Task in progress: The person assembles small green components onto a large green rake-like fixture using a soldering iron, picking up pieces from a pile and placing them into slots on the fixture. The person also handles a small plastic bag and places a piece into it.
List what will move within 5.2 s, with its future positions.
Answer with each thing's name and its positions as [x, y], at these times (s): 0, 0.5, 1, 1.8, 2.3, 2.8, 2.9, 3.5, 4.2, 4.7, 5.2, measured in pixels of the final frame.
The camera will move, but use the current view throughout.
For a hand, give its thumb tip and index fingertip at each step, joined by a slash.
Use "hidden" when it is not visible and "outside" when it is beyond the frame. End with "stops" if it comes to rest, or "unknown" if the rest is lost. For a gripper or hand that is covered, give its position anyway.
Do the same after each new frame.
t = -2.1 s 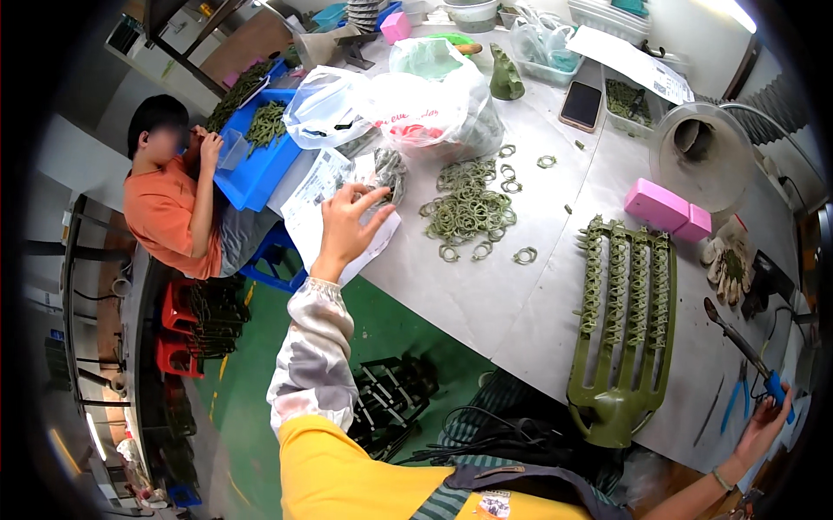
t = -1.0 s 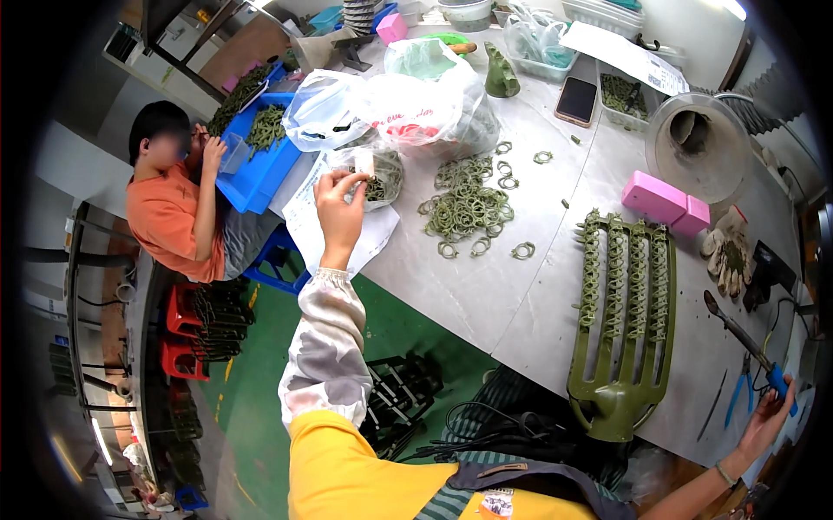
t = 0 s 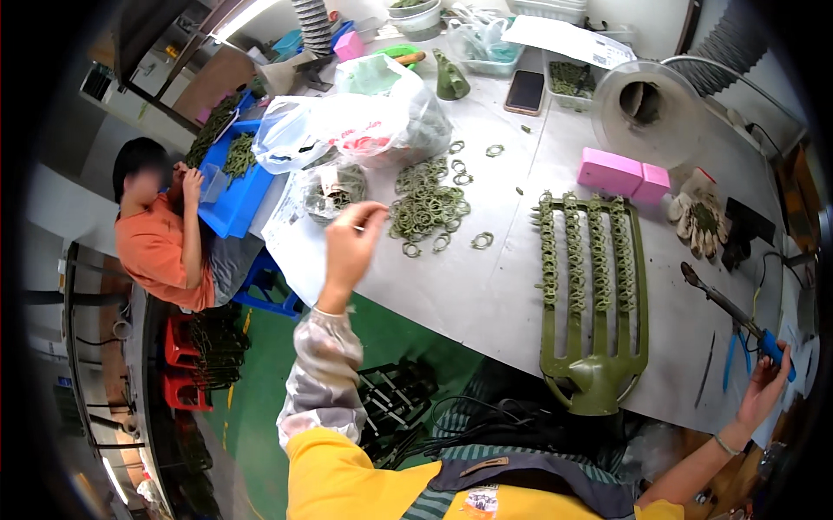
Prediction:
blue-handled soldering iron: [742, 318] [731, 316] [715, 272] [702, 255] [708, 274] [710, 273] [710, 271] [706, 261] [710, 283] [714, 280] [708, 267]
small green ring: [385, 211] [485, 233] [622, 210] [626, 214] hidden hidden hidden hidden hidden hidden hidden
small green ring: [495, 151] [495, 151] [495, 151] [495, 151] [490, 152] [591, 178] [630, 205] [633, 219] hidden hidden hidden
small green ring: hidden hidden hidden hidden hidden hidden hidden hidden [449, 150] [625, 222] [636, 232]
left hand: [383, 218]/[382, 207] [480, 237]/[484, 226] [616, 216]/[621, 206] [627, 210]/[631, 202] [481, 147]/[486, 136] [589, 186]/[592, 169] [620, 207]/[624, 195] [630, 218]/[634, 211] [449, 160]/[444, 155] [618, 221]/[624, 214] [636, 229]/[640, 225]
right hand: [785, 358]/[781, 344] [781, 346]/[774, 337] [761, 289]/[753, 283] [743, 268]/[732, 263] [760, 289]/[751, 284] [758, 288]/[750, 284] [754, 285]/[747, 281] [744, 273]/[733, 270] [761, 297]/[753, 292] [758, 293]/[751, 288] [745, 277]/[735, 274]

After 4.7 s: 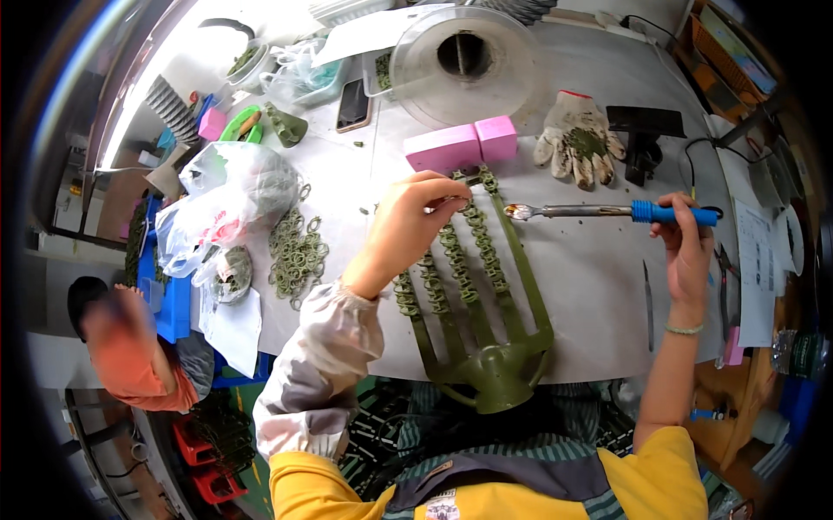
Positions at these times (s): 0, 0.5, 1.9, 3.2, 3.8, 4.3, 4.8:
blue-handled soldering iron: [612, 211] [598, 199] [613, 218] [619, 230] [609, 222] [625, 230] [624, 243]
small green ring: [466, 199] [497, 198] hidden hidden hidden hidden hidden
small green ring: hidden hidden hidden [309, 185] [502, 214] [507, 215] hidden
left hand: [457, 202]/[462, 191] [496, 195]/[499, 189] [481, 208]/[483, 193] [304, 190]/[306, 183] [502, 216]/[505, 204] [503, 211]/[505, 197] [334, 254]/[329, 240]
right hand: [678, 202]/[668, 200] [654, 190]/[639, 192] [679, 209]/[667, 208] [695, 220]/[682, 219] [676, 212]/[663, 212] [689, 220]/[679, 218] [699, 231]/[687, 230]

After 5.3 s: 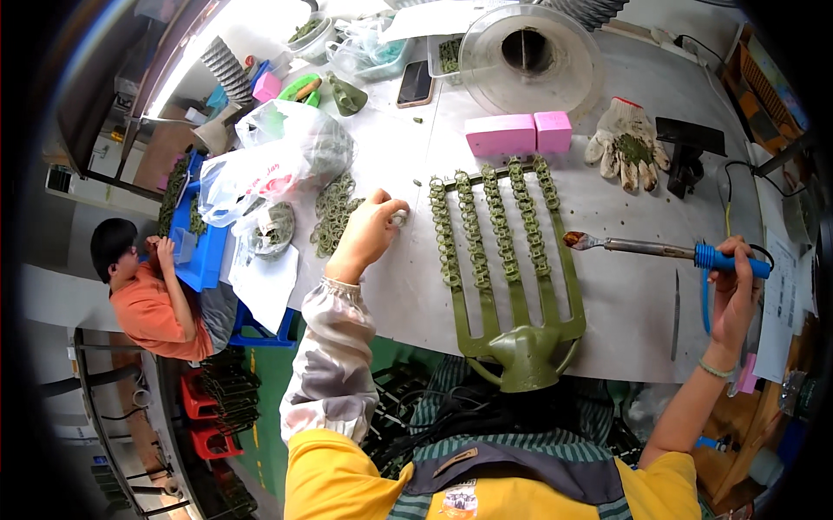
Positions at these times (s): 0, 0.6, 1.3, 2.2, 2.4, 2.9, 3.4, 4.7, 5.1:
blue-handled soldering iron: [669, 251] [667, 246] [663, 243] [667, 251] [657, 244] [668, 256] [668, 261] [672, 267] [672, 269]
small green ring: [398, 217] [531, 215] [556, 214] hidden hidden hidden hidden hidden hidden
small green ring: hidden [394, 208] [394, 208] [538, 220] [560, 224] [566, 224] hidden hidden hidden
left hand: [395, 225]/[403, 208] [529, 221]/[532, 207] [552, 210]/[554, 194] [526, 221]/[532, 210] [559, 226]/[562, 214] [563, 226]/[566, 207] [362, 231]/[367, 218] [469, 191]/[470, 180] [371, 235]/[372, 222]
right hand: [741, 251]/[731, 247] [730, 246]/[720, 245] [726, 244]/[716, 242] [727, 251]/[717, 250] [716, 244]/[704, 244] [732, 252]/[721, 252] [737, 259]/[725, 260] [738, 262]/[728, 262] [739, 267]/[728, 266]

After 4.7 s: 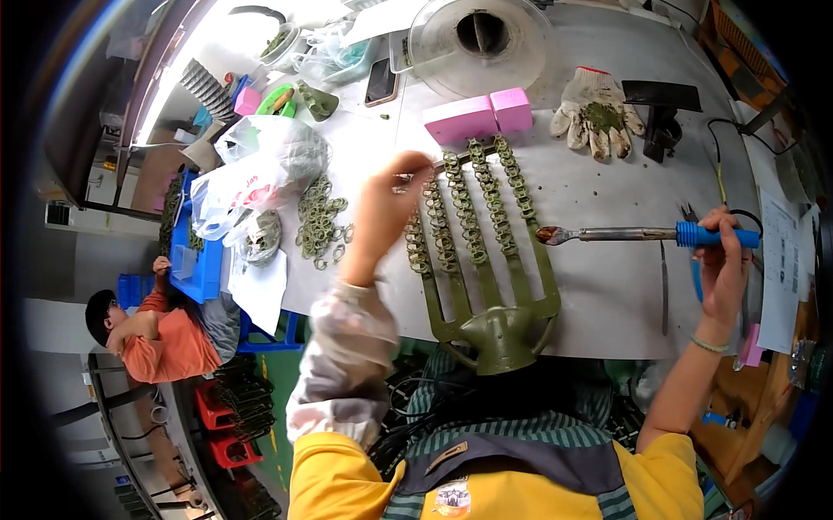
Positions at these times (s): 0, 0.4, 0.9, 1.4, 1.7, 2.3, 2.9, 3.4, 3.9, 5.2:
blue-handled soldering iron: [651, 234] [649, 237] [651, 243] [636, 228] [653, 242] [650, 250] [653, 253] [641, 239] [661, 258] [648, 252]
small green ring: hidden [350, 226] [502, 221] [533, 224] [536, 218] hidden hidden hidden hidden hidden
small green ring: hidden hidden hidden hidden hidden [345, 251] [402, 223] [535, 232] hidden hidden
left hand: [429, 180]/[430, 169] [351, 232]/[351, 220] [505, 229]/[505, 214] [533, 226]/[535, 214] [531, 223]/[531, 204] [341, 247]/[342, 238] [402, 233]/[401, 218] [535, 235]/[536, 225] [424, 193]/[425, 181] [539, 245]/[541, 234]
right hand: [724, 223]/[712, 224] [725, 228]/[713, 228] [720, 231]/[709, 230] [694, 218]/[682, 218] [722, 228]/[711, 227] [729, 237]/[717, 238] [729, 239]/[719, 241] [701, 225]/[689, 226] [736, 240]/[725, 243] [706, 237]/[694, 237]

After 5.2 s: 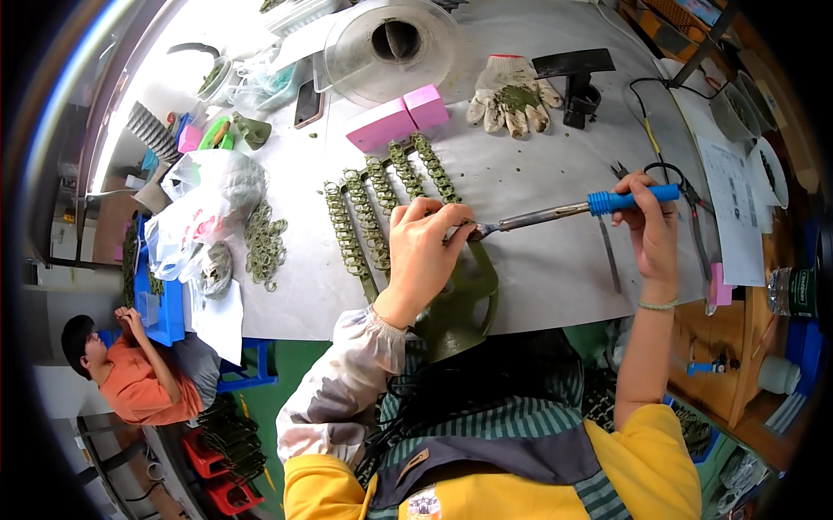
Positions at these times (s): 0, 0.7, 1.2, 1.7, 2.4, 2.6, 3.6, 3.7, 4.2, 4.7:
blue-handled soldering iron: [575, 209] [616, 211] [632, 163] [621, 74] [595, 62] stops
green rake-like fixture: [419, 250] [406, 256] [343, 268] stops
small clear plastic bag: [211, 269] [211, 269] [211, 269] [211, 269] [211, 269] [211, 269] [214, 274] [210, 270] [250, 269] [226, 278]
pile of light green rings: [264, 243] [264, 243] [264, 243] [264, 243] [262, 236] [271, 219] [234, 227] stops
batch of dark green rings: [216, 272] [216, 272] [216, 272] [216, 272] [216, 272] [216, 272] [228, 275] [225, 271] [265, 265] [249, 272]
left hand: [467, 228]/[466, 216] [413, 363]/[407, 339] [364, 309]/[353, 291] [232, 283]/[222, 277] [282, 242]/[246, 226] [286, 214]/[267, 206] [207, 286]/[215, 279] [208, 289]/[216, 282] [209, 301]/[219, 290] [224, 300]/[225, 298]
right hand: [637, 184]/[625, 188] [704, 194]/[690, 195] [720, 179]/[710, 168] [689, 83]/[682, 82] [698, 100]/[686, 108] [575, 101]/[573, 113] [215, 267]/[219, 264] [204, 265]/[209, 262] [249, 239]/[256, 242] [223, 255]/[223, 253]

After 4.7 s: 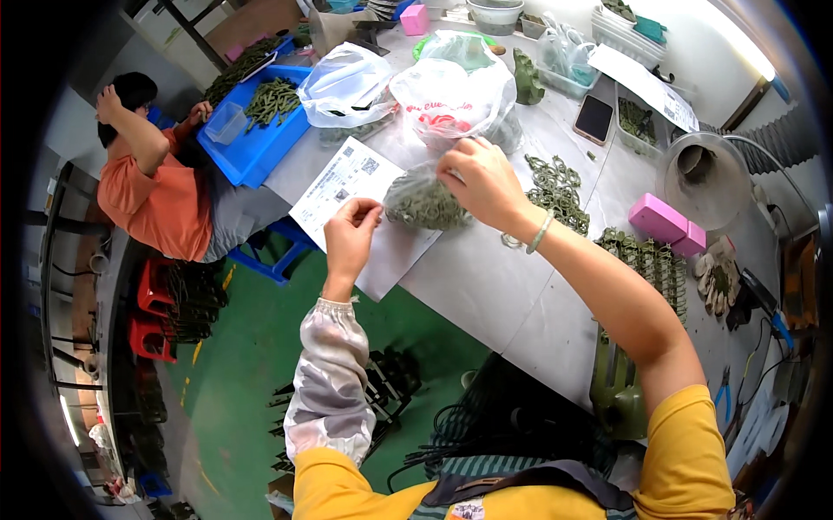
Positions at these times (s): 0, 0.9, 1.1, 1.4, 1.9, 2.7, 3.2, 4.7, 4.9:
small clear plastic bag: [427, 198] [452, 176] [463, 150] [472, 104] [474, 150] [702, 457] [617, 496] hidden hidden
batch of dark green rings: [426, 204] [469, 228] [468, 204] stops
left hand: [378, 208]/[378, 206] [385, 181]/[391, 170] [389, 181]/[398, 169] [451, 189]/[447, 175] [443, 162]/[453, 154] [704, 458]/[727, 433] [660, 502]/[672, 496] [588, 391]/[588, 373] [518, 300]/[521, 285]
right hand: [446, 173]/[446, 170] [441, 124]/[445, 113] [465, 93]/[469, 85] [527, 59]/[514, 64] [511, 179]/[512, 159] [713, 475]/[736, 440] [623, 505]/[625, 500] [787, 347]/[780, 342] [783, 318]/[778, 314]

